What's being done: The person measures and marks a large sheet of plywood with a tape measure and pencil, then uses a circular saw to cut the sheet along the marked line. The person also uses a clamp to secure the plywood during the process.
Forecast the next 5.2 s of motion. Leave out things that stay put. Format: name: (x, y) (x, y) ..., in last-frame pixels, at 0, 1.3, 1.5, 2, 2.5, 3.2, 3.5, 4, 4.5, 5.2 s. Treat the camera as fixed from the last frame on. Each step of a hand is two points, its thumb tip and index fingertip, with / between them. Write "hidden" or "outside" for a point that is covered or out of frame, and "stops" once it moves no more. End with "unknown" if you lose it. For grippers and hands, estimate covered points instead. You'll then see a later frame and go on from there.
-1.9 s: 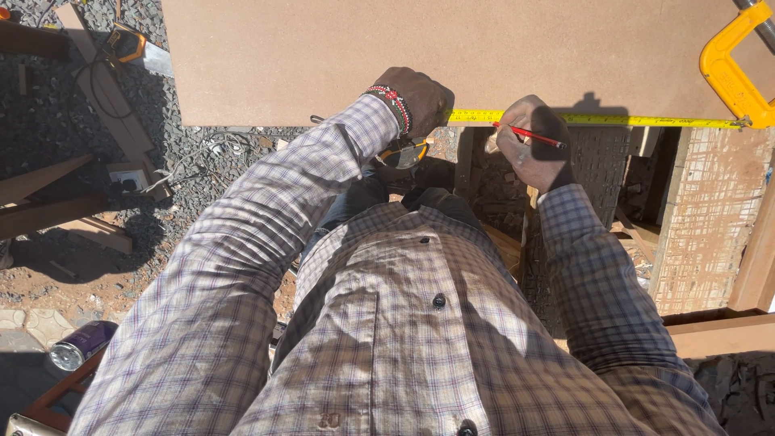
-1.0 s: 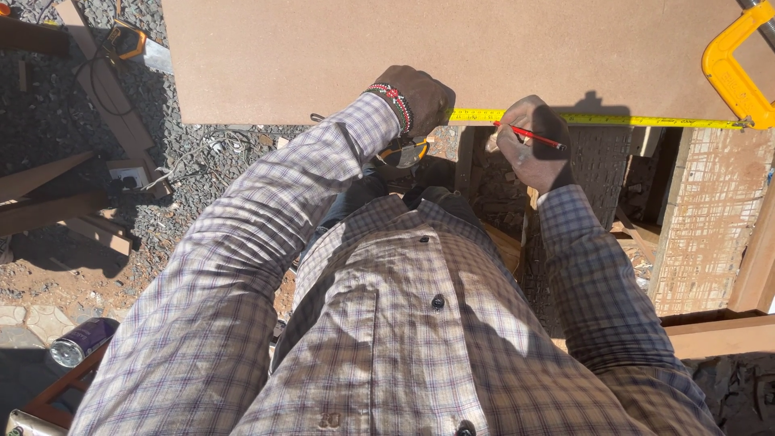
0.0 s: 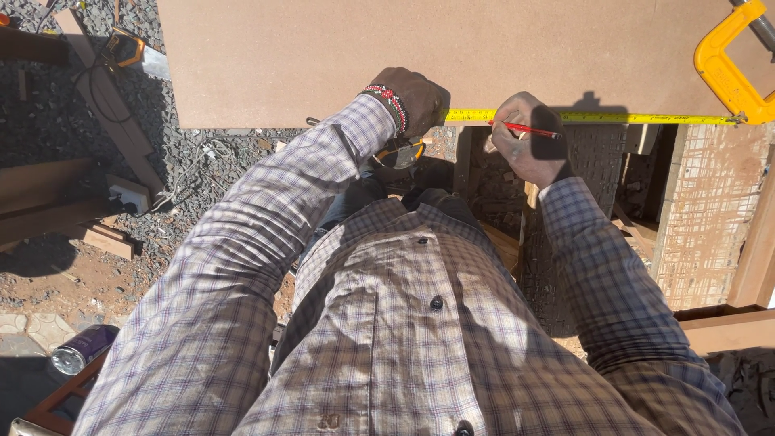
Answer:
yellow and black tape measure: (401, 153) (385, 137) (387, 138) (385, 139) (398, 176) (373, 16) outside outside outside outside
red pencil: (526, 128) (514, 121) (515, 120) (516, 124) (538, 158) outside outside outside stops
left hand: (421, 124)/(434, 119) (419, 111)/(417, 107) (417, 111)/(423, 106) (419, 110)/(423, 108) (439, 153)/(437, 151) outside outside outside outside outside
right hand: (496, 124)/(499, 130) (488, 122)/(489, 122) (488, 119)/(490, 119) (487, 122)/(489, 125) (499, 159)/(498, 158) outside outside outside outside outside

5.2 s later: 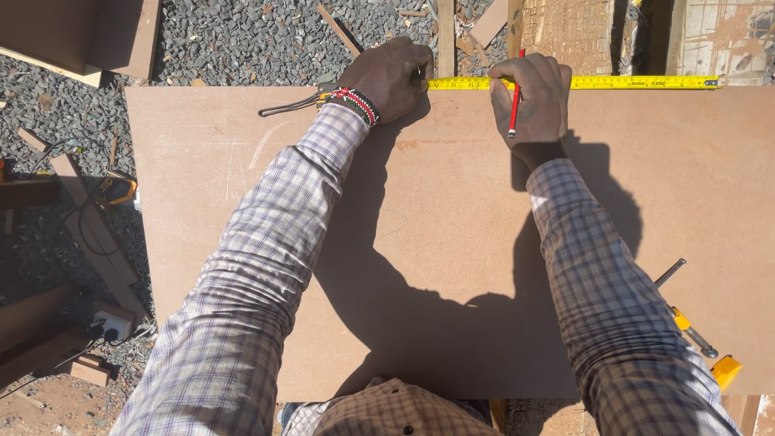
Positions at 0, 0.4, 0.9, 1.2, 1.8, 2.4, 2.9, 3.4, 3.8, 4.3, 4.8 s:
red pencil: (516, 97) (518, 97) (524, 96) (529, 96) (534, 92) (539, 92) (533, 112) (523, 108) stops
left hand: (417, 80)/(421, 83) (422, 82)/(423, 84) (424, 83)/(421, 89) (426, 81)/(422, 88) (430, 78)/(428, 86) (426, 82)/(429, 86) (429, 82)/(433, 87) stops
right hand: (493, 78)/(492, 77) (493, 81)/(493, 79) (506, 80)/(506, 82) (513, 80)/(512, 83) (520, 77)/(517, 80) (523, 75)/(515, 70) (504, 84)/(504, 85) (494, 95)/(495, 93) stops

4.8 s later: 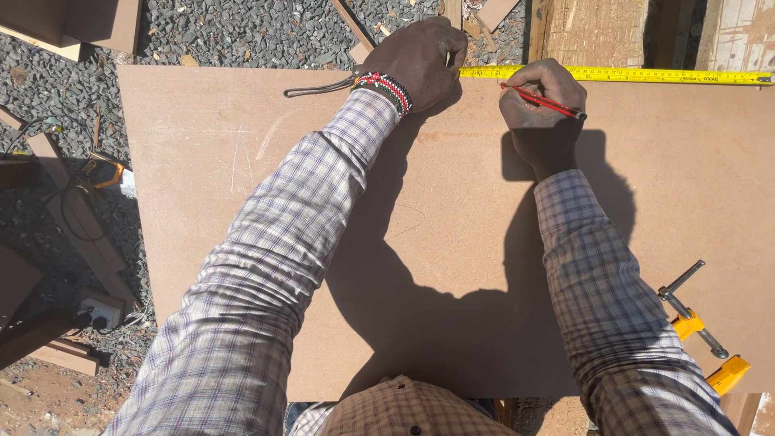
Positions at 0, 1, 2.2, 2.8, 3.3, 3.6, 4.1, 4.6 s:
yellow and black tape measure: (463, 71) (449, 54) outside outside stops
red pencil: (544, 101) (555, 97) hidden outside (595, 376) (546, 314) (585, 273) (549, 245)
long wooden strip: hidden hidden outside outside outside (532, 297) (558, 198) (567, 210)
left hand: (443, 71)/(450, 75) (434, 49)/(424, 55) (363, 312)/(367, 302) (378, 308)/(380, 304) (402, 287)/(400, 283) (454, 298)/(460, 232) (463, 287)/(474, 218) (486, 284)/(494, 202)
right hand: (514, 87)/(511, 86) (522, 82)/(525, 80) (598, 388)/(602, 394) (673, 433)/outside (635, 426)/(636, 410) (513, 286)/(494, 268) (572, 259)/(588, 254) (517, 237)/(578, 221)

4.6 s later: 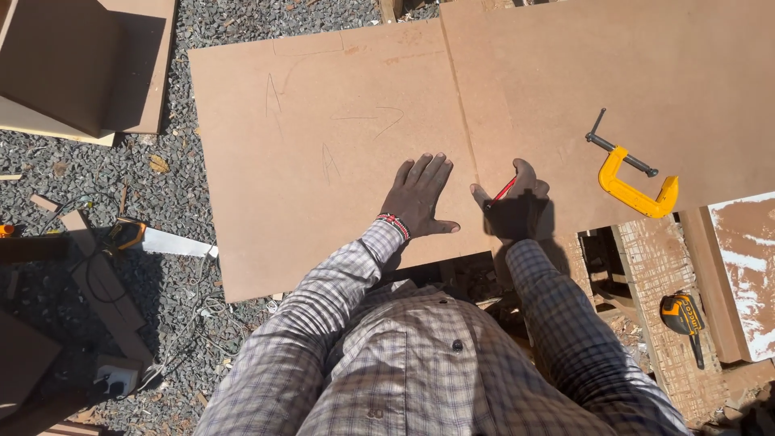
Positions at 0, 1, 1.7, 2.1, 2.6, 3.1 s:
long wooden strip: (484, 121) (494, 151) (495, 155) (495, 157) (496, 152) (497, 148)
left hand: (461, 232)/(448, 165) (486, 229)/(470, 163) stops

